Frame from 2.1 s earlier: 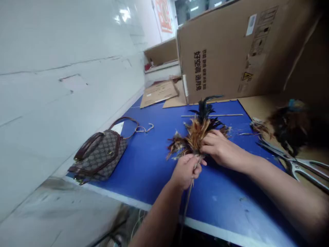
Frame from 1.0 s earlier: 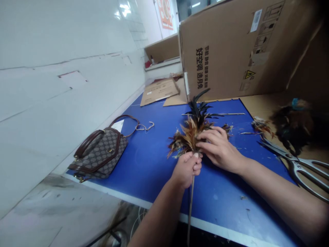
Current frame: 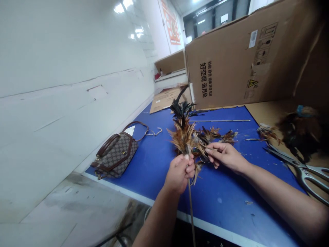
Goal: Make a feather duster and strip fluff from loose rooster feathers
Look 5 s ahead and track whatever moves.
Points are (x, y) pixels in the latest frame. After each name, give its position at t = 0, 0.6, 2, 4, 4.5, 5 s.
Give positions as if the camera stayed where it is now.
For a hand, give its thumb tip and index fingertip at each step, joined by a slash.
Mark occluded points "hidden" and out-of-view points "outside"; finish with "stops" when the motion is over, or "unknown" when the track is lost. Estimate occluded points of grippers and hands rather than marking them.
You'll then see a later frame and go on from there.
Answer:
feather duster on a stick: (184, 136) (186, 140) (195, 137) (198, 137) (203, 143) (206, 147)
thin white string: (203, 155) (208, 158) (208, 156) (210, 170) (222, 187) (211, 174)
left hand: (191, 154)/(192, 157) (193, 158)/(193, 161) (198, 161)/(198, 168) (189, 165)/(191, 173) unknown
right hand: (206, 150)/(208, 155) (222, 137)/(222, 140) (208, 149)/(210, 156) (219, 175)/(222, 178) (224, 166)/(228, 182) (226, 169)/(231, 187)

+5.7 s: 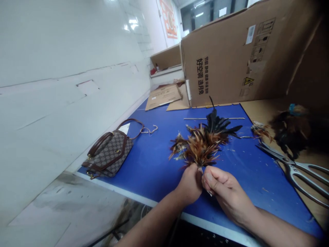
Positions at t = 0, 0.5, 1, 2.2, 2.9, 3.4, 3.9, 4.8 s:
feather duster on a stick: (204, 147) (242, 200) (201, 141) (200, 133) (185, 132) (213, 148) (208, 148) (217, 159)
thin white string: (204, 176) (208, 183) (197, 170) (204, 156) (200, 150) hidden hidden (203, 174)
left hand: (207, 176)/(200, 178) (205, 198)/(209, 203) (191, 167)/(192, 173) (202, 154)/(196, 161) (184, 155)/(182, 159) (209, 179)/(211, 168) (203, 173)/(202, 161) (205, 171)/(206, 168)
right hand: (207, 174)/(213, 192) (180, 163)/(193, 165) (201, 158)/(206, 166) (209, 143)/(211, 155) (214, 146)/(215, 154) (204, 161)/(202, 160) (200, 172)/(199, 178) (202, 160)/(202, 164)

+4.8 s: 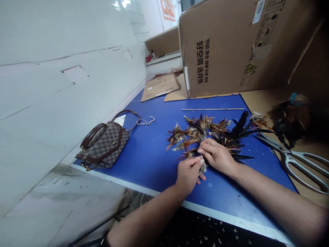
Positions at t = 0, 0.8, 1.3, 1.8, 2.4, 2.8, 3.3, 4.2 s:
feather duster on a stick: (216, 150) (217, 149) (217, 151) (217, 152) (219, 150) (205, 138) (208, 124) (203, 129)
thin white string: (202, 163) (196, 163) (194, 160) (193, 166) (180, 164) (188, 160) (202, 154) (202, 153)
left hand: (203, 161)/(205, 158) (194, 159)/(193, 163) (191, 156)/(190, 158) (186, 151)/(182, 149) (205, 179)/(204, 182) (199, 160)/(198, 168) (200, 152)/(204, 160) (201, 153)/(201, 156)
right hand: (201, 151)/(200, 154) (203, 149)/(199, 149) (201, 154)/(197, 153) (198, 159)/(194, 155) (199, 155)/(193, 149) (216, 147)/(211, 137) (208, 152)/(205, 158) (208, 152)/(204, 156)

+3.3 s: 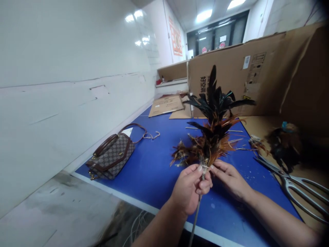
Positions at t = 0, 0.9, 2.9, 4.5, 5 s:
feather duster on a stick: (211, 143) (206, 147) (198, 150) (192, 149) (212, 154)
thin white string: (206, 168) (205, 169) (202, 177) (197, 174) hidden
left hand: (204, 166)/(207, 175) (204, 168)/(204, 172) (200, 172)/(195, 177) (190, 168)/(194, 174) (206, 182)/(205, 177)
right hand: (210, 167)/(208, 174) (210, 169)/(207, 173) (206, 184)/(206, 190) (204, 178)/(200, 180) (208, 169)/(209, 182)

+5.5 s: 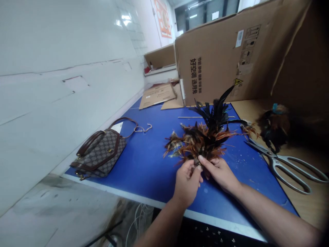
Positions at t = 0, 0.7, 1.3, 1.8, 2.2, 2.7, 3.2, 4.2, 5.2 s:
feather duster on a stick: (205, 143) (201, 141) (194, 140) (199, 142) (203, 144) (185, 137) (135, 117) (171, 123) (181, 128)
thin white string: hidden hidden hidden hidden hidden (195, 159) (158, 131) hidden hidden
dark brown feather tuft: hidden hidden hidden hidden hidden hidden (192, 141) (193, 133) (179, 140)
left hand: (201, 166)/(201, 166) (199, 163)/(195, 161) (194, 161)/(189, 160) (197, 164)/(193, 162) unknown
right hand: (200, 157)/(204, 174) (202, 155)/(206, 174) (206, 154)/(208, 152) (198, 160)/(202, 167) (199, 163)/(203, 169) (208, 151)/(206, 150) (204, 156)/(201, 156) (196, 131)/(201, 135) (179, 143)/(185, 148)

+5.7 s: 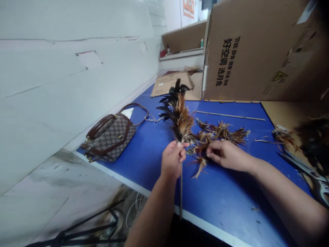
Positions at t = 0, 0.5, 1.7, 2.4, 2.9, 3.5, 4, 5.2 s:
feather duster on a stick: (181, 123) (183, 123) (198, 127) (197, 128) (196, 129) (208, 133) (211, 132) (160, 125)
orange-brown feather tuft: (201, 161) (200, 149) (198, 139) hidden hidden hidden hidden hidden
left hand: (183, 142)/(182, 145) (184, 144)/(182, 148) (199, 152)/(195, 157) (198, 153)/(192, 159) (199, 154)/(195, 158) (207, 159)/(201, 163) (208, 155)/(206, 164) (166, 148)/(170, 148)
right hand: (207, 153)/(208, 155) (208, 155)/(214, 158) (197, 147)/(203, 152) (198, 147)/(201, 152) (204, 140)/(204, 142) (201, 145)/(199, 139) (201, 143)/(200, 143) (189, 130)/(188, 131)

